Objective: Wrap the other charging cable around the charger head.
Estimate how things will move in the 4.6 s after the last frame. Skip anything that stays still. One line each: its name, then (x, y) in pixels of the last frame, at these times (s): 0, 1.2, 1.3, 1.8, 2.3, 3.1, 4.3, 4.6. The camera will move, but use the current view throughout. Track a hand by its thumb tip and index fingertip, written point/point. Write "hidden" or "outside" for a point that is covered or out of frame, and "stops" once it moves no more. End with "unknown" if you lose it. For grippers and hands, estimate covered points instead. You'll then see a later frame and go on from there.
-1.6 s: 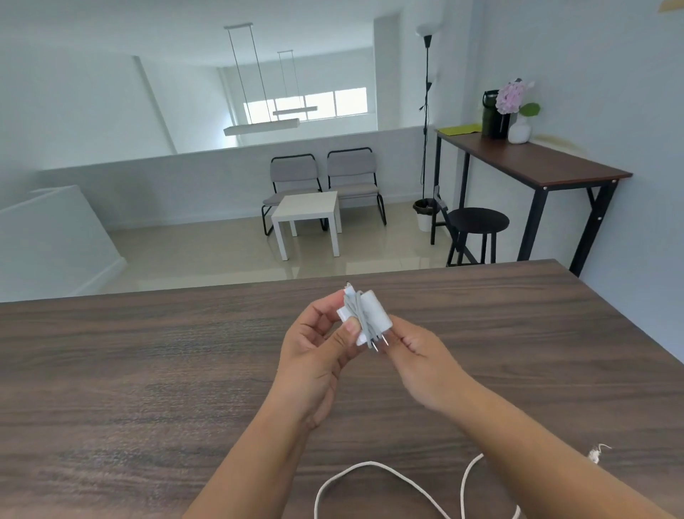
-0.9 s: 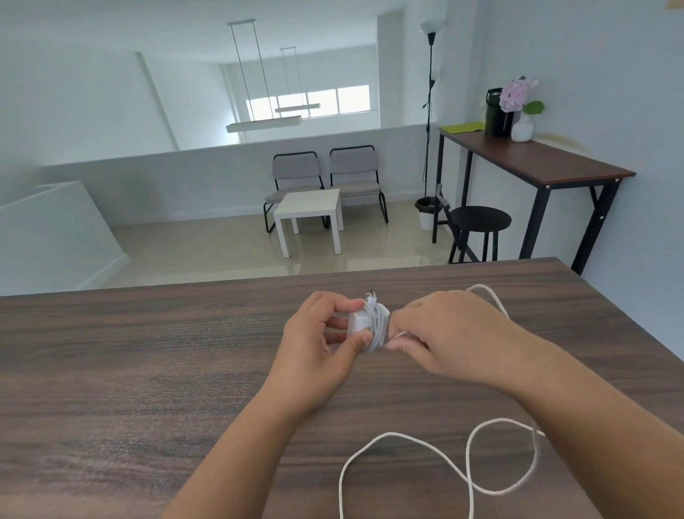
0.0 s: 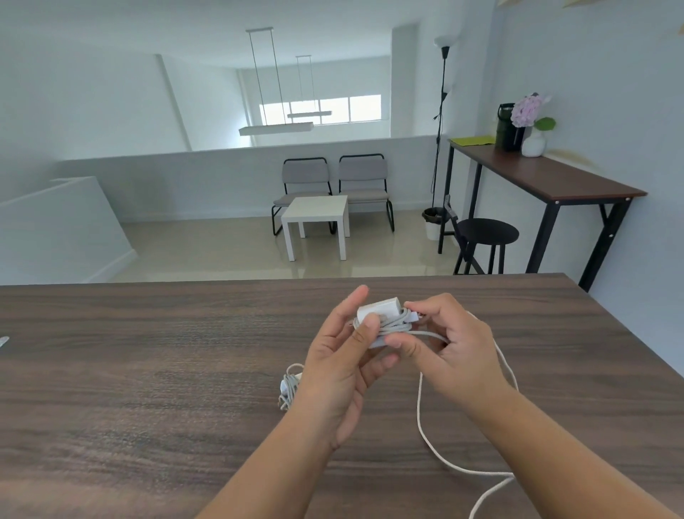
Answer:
white charger with long cable: (385, 321) (362, 310) (360, 312) (382, 341) (394, 348) (360, 313) (392, 354) (401, 353)
left hand: (383, 316)/(376, 290) (370, 325)/(353, 290) (365, 326)/(347, 289) (387, 356)/(383, 311) (393, 364)/(389, 320) (358, 324)/(354, 303) (392, 364)/(392, 333) (398, 366)/(394, 333)
right hand: (391, 340)/(404, 312) (367, 349)/(351, 339) (368, 353)/(354, 353) (397, 334)/(398, 335) (394, 328)/(406, 334) (379, 358)/(369, 355) (399, 326)/(396, 336) (404, 323)/(416, 337)

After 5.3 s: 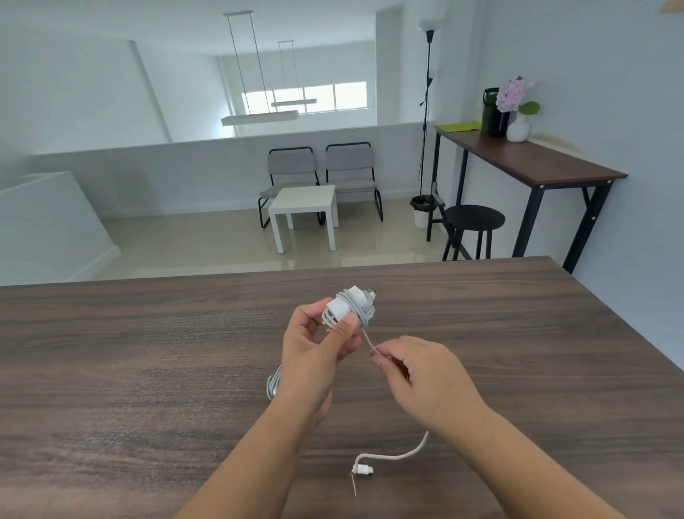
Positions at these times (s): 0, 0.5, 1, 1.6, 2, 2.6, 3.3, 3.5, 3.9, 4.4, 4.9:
white charger with long cable: (351, 307) (344, 294) (374, 319) (383, 345) (386, 362) (375, 327) (369, 316) (372, 325) (385, 352) (383, 307) (373, 299)
left hand: (351, 319)/(337, 304) (337, 302)/(343, 294) (379, 335)/(368, 303) (378, 350)/(383, 321) (381, 362)/(383, 338) (369, 334)/(371, 305) (376, 325)/(361, 299) (380, 338)/(372, 303) (384, 362)/(389, 327) (377, 316)/(381, 291) (369, 311)/(375, 287)
right hand: (375, 356)/(372, 362) (381, 368)/(378, 375) (403, 318)/(400, 323) (395, 305)/(390, 317) (394, 305)/(391, 311) (381, 328)/(377, 347) (390, 342)/(385, 352) (405, 324)/(403, 331) (403, 327)/(399, 331) (387, 329)/(372, 330) (395, 325)/(395, 357)

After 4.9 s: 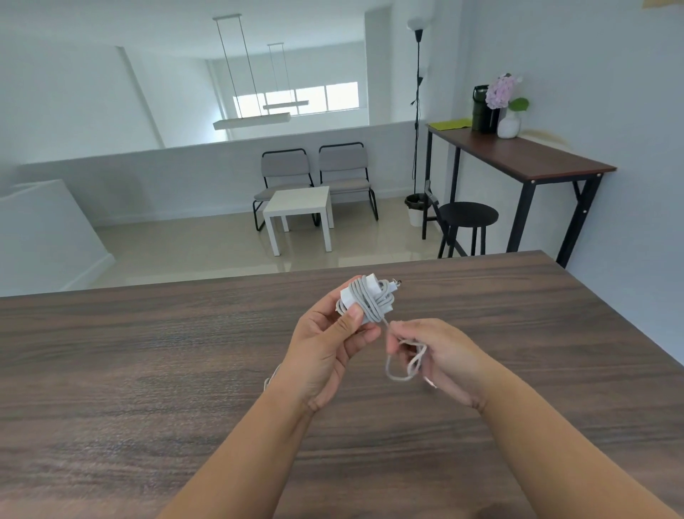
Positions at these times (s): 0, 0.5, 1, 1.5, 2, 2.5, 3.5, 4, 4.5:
white charger with long cable: (367, 299) (343, 284) (311, 277) (344, 289) (345, 289) (350, 314) (363, 304) (343, 301) (366, 322)
left hand: (362, 311)/(367, 286) (338, 293)/(343, 274) (307, 285)/(310, 268) (341, 298)/(342, 280) (339, 296)/(346, 281) (354, 322)/(337, 296) (357, 306)/(354, 285) (336, 311)/(331, 289) (362, 330)/(361, 300)
right hand: (389, 324)/(389, 355) (405, 338)/(411, 350) (456, 312)/(447, 339) (421, 304)/(413, 270) (367, 321)/(355, 313) (366, 331)/(369, 337) (375, 329)/(370, 335) (385, 334)/(379, 340) (381, 305)/(378, 307)

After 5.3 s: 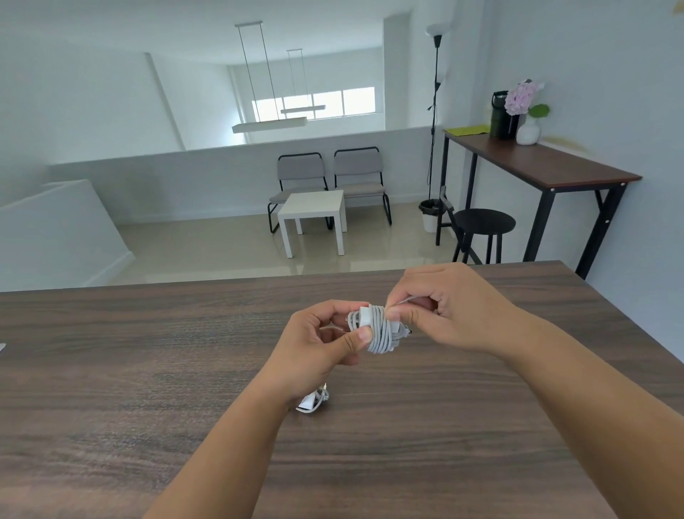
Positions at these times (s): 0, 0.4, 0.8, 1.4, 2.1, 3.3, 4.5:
white charger with long cable: (377, 327) (374, 310) (371, 306) (367, 320) (361, 320) (377, 333) (396, 348)
left hand: (372, 331)/(373, 310) (360, 320)/(375, 294) (374, 314)/(355, 290) (390, 355)/(372, 287) (378, 339)/(360, 295) (395, 339)/(384, 307) (398, 331)/(403, 327)
right hand: (385, 311)/(384, 315) (390, 286)/(384, 290) (382, 328)/(385, 339) (389, 326)/(397, 331) (389, 315)/(392, 299) (396, 322)/(392, 327) (405, 328)/(402, 324)

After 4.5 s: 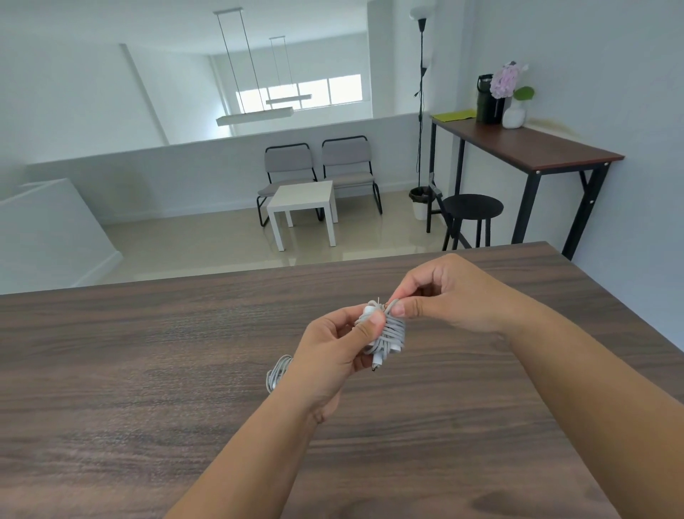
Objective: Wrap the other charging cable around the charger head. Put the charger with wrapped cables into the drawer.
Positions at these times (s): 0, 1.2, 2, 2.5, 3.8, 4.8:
white charger with long cable: (382, 332) (379, 320) (392, 337) (341, 404) (176, 442) (147, 470)
smaller white charger with wrapped cable: (278, 375) (278, 375) (278, 375) (278, 375) (112, 461) (104, 458)
left hand: (382, 315)/(389, 311) (376, 323)/(372, 298) (380, 374)/(353, 303) (354, 454)/(344, 371) (103, 487)/(101, 438) outside/(39, 450)
right hand: (390, 311)/(386, 307) (395, 299)/(386, 291) (392, 337)/(384, 305) (337, 407)/(349, 344) (152, 473)/(167, 419) outside/(150, 444)

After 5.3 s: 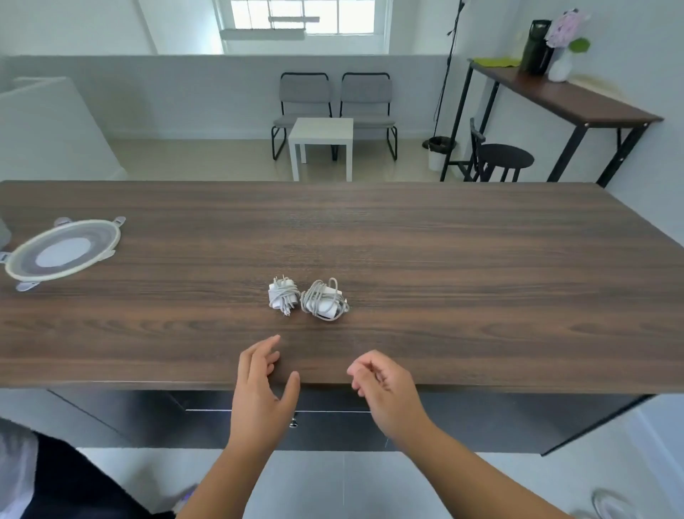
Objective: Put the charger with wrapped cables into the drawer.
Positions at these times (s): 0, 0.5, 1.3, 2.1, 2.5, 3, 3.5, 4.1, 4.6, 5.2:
white charger with long cable: (325, 301) (325, 301) (325, 301) (325, 301) (325, 301) (325, 301) (325, 301) (326, 299) (322, 355) (360, 464)
smaller white charger with wrapped cable: (283, 295) (283, 295) (283, 295) (283, 295) (283, 295) (283, 295) (283, 295) (286, 296) (271, 364) (304, 470)
dark drawer with white interior: (294, 429) (294, 429) (294, 429) (282, 429) (283, 455) (279, 468) stops
left hand: (294, 375)/(280, 337) (251, 390)/(256, 364) (286, 420)/(292, 433) (289, 414)/(295, 434) (286, 470)/(255, 489) (276, 485)/(271, 472) (273, 307)/(264, 283) (297, 321)/(284, 274) (285, 400)/(271, 337) (318, 489)/(309, 452)
right hand: (355, 370)/(350, 380) (349, 447)/(345, 457) (364, 409)/(358, 411) (367, 391)/(365, 400) (363, 421)/(367, 422) (369, 434)/(367, 425) (347, 311)/(355, 295) (306, 316)/(328, 280) (298, 383)/(312, 337) (350, 486)/(354, 450)

